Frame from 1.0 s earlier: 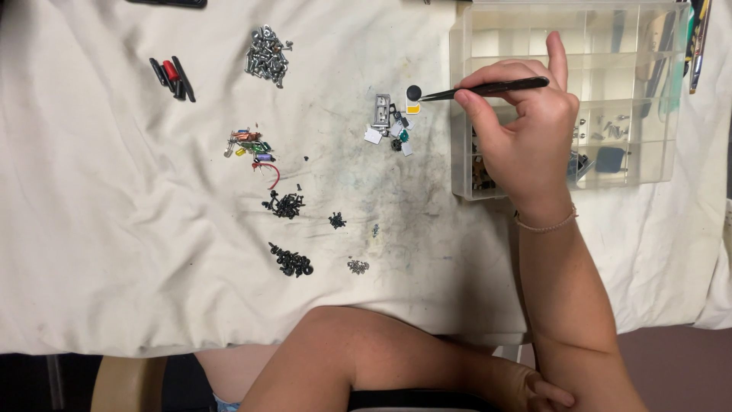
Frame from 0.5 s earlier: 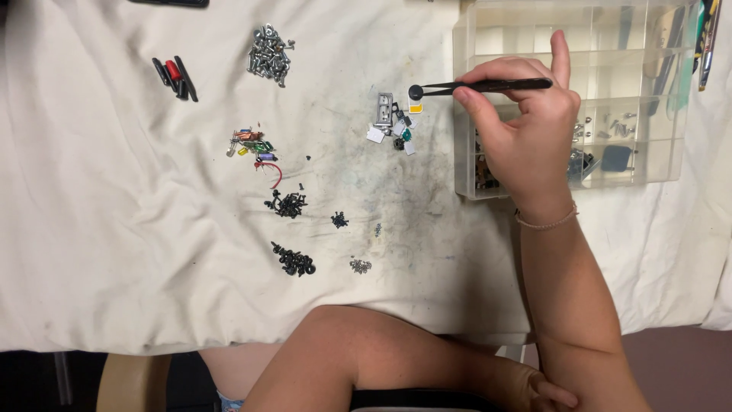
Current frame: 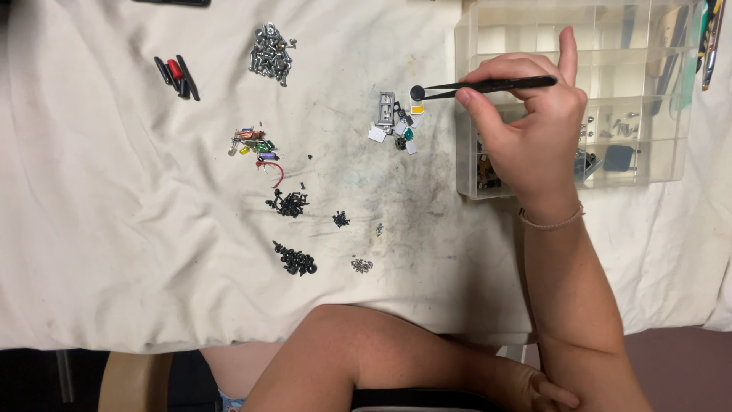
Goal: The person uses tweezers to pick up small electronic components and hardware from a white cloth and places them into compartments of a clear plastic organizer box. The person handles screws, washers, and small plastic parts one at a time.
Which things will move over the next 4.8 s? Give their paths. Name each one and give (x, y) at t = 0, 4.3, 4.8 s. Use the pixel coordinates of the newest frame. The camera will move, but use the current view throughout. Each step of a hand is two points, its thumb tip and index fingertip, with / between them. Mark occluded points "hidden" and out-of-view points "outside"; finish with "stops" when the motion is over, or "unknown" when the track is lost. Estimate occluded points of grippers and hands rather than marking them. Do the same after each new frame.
black tweezers: (492, 85) (482, 102) (487, 98)
right hand: (461, 87)/(469, 87) (447, 103)/(458, 85) (455, 99)/(458, 93)

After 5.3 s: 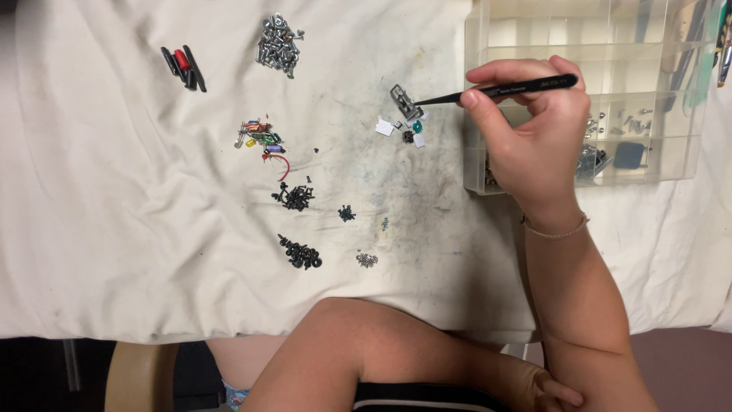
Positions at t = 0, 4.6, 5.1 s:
black tweezers: (499, 90) (559, 95) (470, 108)
right hand: (466, 93)/(470, 90) (518, 93)/(533, 91) (443, 106)/(448, 108)

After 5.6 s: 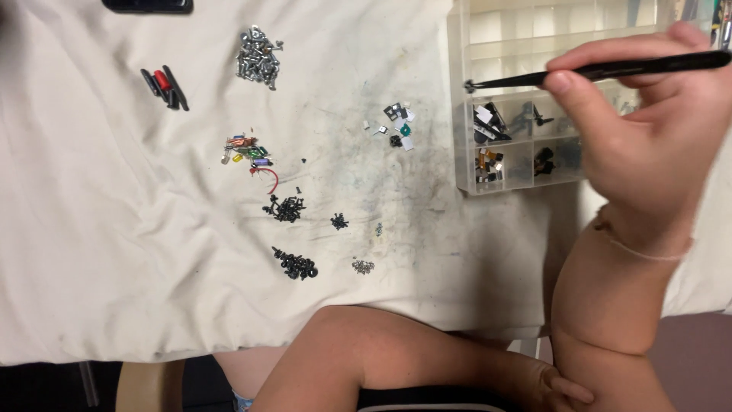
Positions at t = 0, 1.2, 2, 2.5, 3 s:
black tweezers: (600, 71) (454, 111) (642, 89) (486, 100) (474, 97)
small black plastic bracket: (392, 111) (392, 113) (499, 108) hidden hidden
right hand: (545, 69)/(549, 80) (421, 112)/(429, 114) (606, 83)/(614, 78) (456, 104)/(463, 99) (447, 99)/(450, 104)

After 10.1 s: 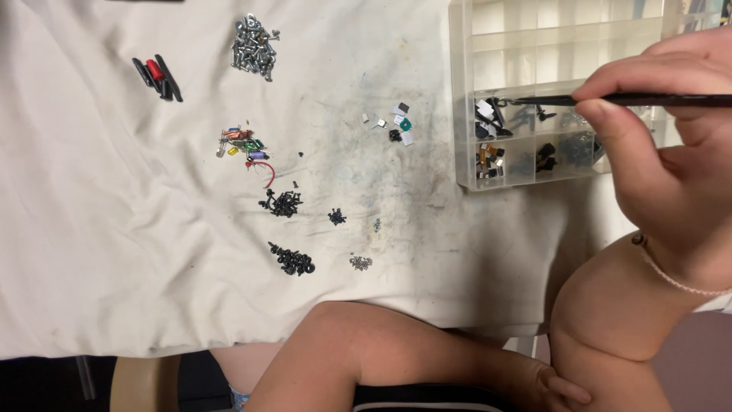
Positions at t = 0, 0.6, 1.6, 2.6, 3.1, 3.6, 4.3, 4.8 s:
black tweezers: (627, 100) (495, 90) (631, 76) (519, 80) (464, 98) (479, 89) (583, 91) (474, 93)
dark square chip: (403, 108) (403, 108) (498, 98) hidden hidden hidden hidden hidden
right hand: (583, 81)/(580, 88) (456, 94)/(467, 89) (584, 70)/(594, 78) (473, 87)/(487, 79) (428, 105)/(436, 104) (446, 94)/(453, 101) (525, 96)/(533, 93) (447, 106)/(449, 105)

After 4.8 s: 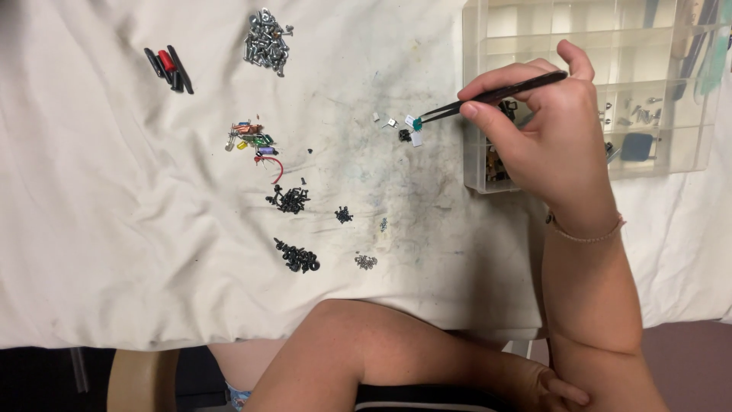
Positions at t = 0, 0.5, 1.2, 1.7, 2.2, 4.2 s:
black tweezers: (494, 95) (636, 73) (517, 100) (486, 107) (649, 88) (643, 114)
teal plastic ring: (417, 124) (512, 93) hidden hidden (496, 138) (496, 138)
small white rectangular piece: (409, 119) (409, 119) (409, 119) (411, 119) (523, 97) hidden
right hand: (465, 107)/(468, 106) (597, 66)/(604, 75) (477, 108)/(488, 100) (450, 117)/(456, 111) (603, 83)/(612, 85) (582, 111)/(598, 117)

